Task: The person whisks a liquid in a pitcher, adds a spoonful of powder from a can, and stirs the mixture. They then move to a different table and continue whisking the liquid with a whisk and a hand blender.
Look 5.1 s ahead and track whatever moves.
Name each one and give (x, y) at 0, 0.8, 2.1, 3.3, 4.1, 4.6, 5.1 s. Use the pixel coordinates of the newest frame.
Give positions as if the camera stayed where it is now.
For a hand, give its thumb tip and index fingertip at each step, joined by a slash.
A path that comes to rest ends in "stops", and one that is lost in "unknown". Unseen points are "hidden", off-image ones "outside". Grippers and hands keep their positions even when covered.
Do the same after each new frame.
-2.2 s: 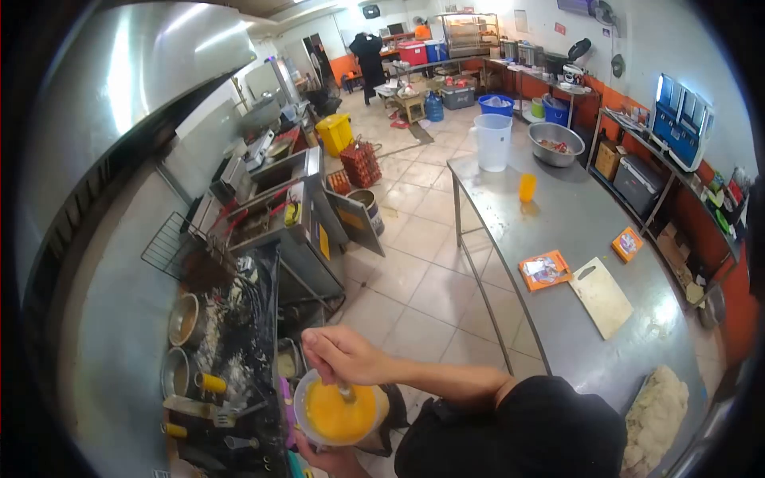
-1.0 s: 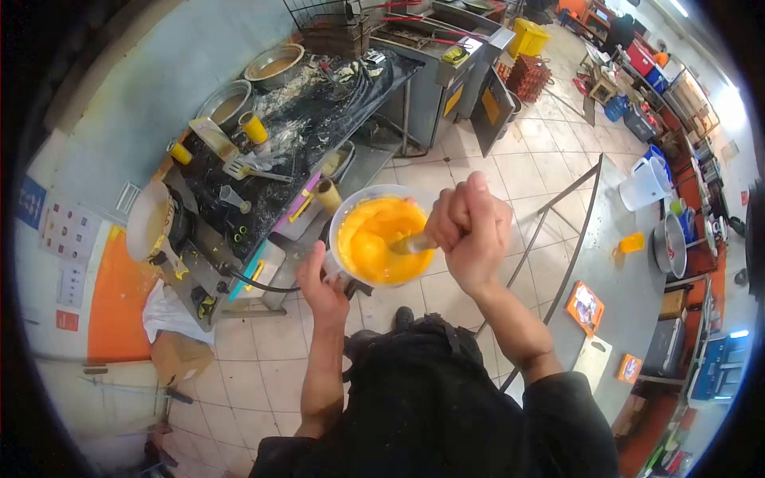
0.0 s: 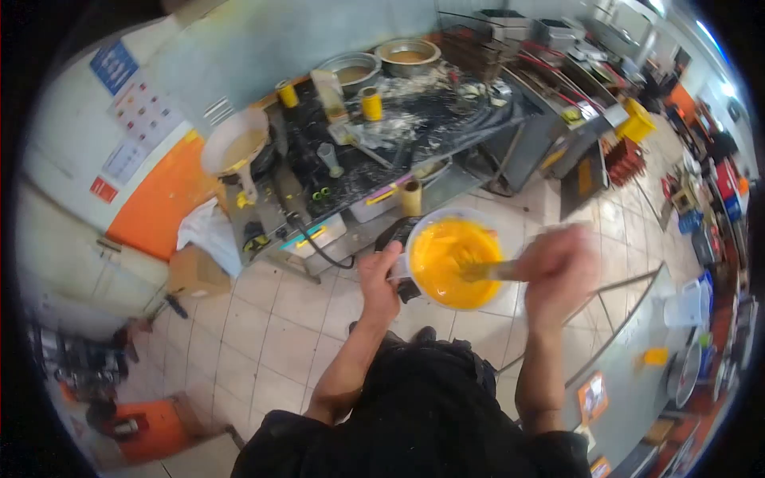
clear plastic pitcher: (454, 259) (422, 250) (271, 286) (158, 317) (160, 321) (165, 310) (161, 314)
metal whisk: (493, 271) (444, 271) (305, 243) (166, 278) stops
left hand: (392, 244)/(395, 256) (353, 250)/(355, 259) (219, 312)/(227, 319) (135, 345)/(140, 340) (136, 347)/(141, 340) (140, 336)/(147, 337) (136, 338)/(144, 339)
right hand: (588, 231)/(554, 265) (522, 220)/(483, 268) (313, 170)/(300, 170) (288, 242)/(287, 239) (281, 248)/(282, 243) (273, 239)/(288, 242) (283, 240)/(292, 234)

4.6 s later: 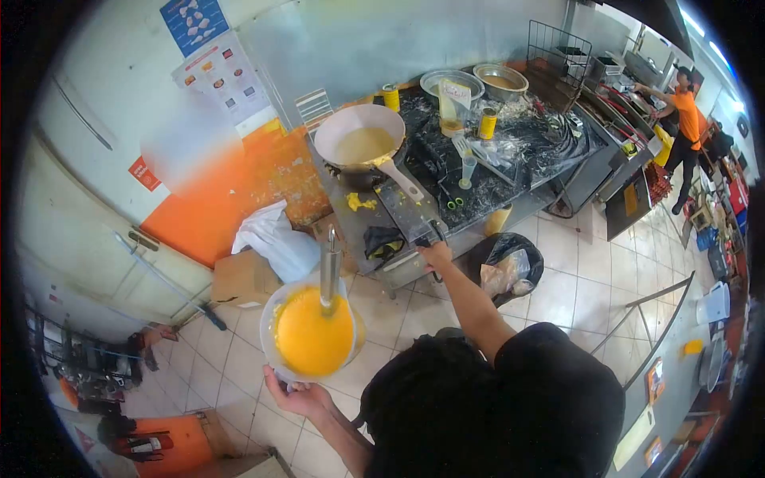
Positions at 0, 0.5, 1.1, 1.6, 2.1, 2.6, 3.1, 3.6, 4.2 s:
clear plastic pitcher: (311, 329) (312, 335) (332, 318) (330, 297) (317, 304) (317, 309) (328, 319) (325, 329) (326, 316)
metal whisk: (329, 275) (337, 282) (352, 288) (331, 309) (299, 310) (321, 321) (329, 335) (331, 338) (332, 314)
left hand: (261, 369)/(273, 369) (260, 373)/(273, 374) (277, 350)/(286, 352) (276, 324)/(290, 337) (270, 326)/(289, 345) (271, 328)/(288, 347) (275, 333)/(295, 357) stops
right hand: (418, 245)/(430, 250) (420, 248)/(429, 241) (365, 238)/(344, 233) (362, 192)/(367, 255) (291, 213)/(319, 258) (313, 248)/(339, 274) (339, 251)/(360, 284) (322, 248)/(350, 286) (370, 221)/(368, 277)

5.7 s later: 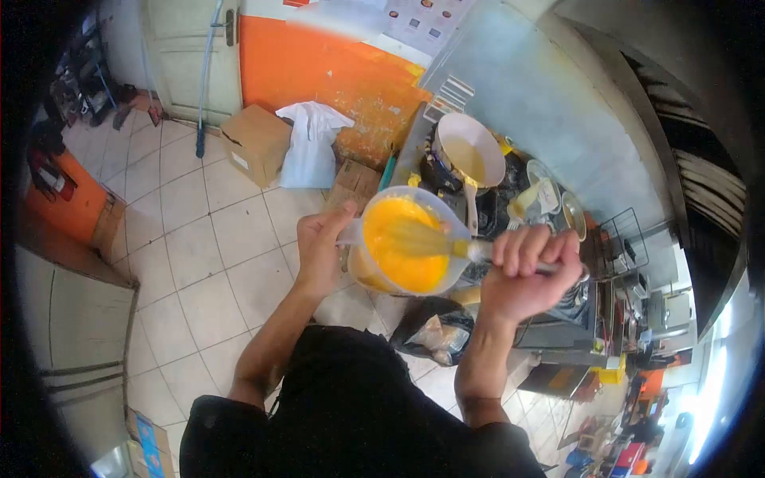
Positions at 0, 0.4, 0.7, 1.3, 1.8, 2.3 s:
clear plastic pitcher: (405, 243) (407, 243) (395, 243) (421, 248) (422, 250) (415, 252)
metal whisk: (466, 249) (452, 263) (489, 261) (543, 298) (527, 304) (514, 296)
left hand: (351, 202)/(356, 227) (351, 201)/(350, 225) (343, 231)/(341, 209) (385, 205)/(392, 198) (390, 210)/(395, 199) (391, 207)/(400, 193)
right hand: (557, 229)/(533, 248) (534, 226)/(513, 248) (538, 231)/(520, 245) (592, 261)/(568, 280) (574, 265)/(548, 273) (554, 255)/(528, 261)

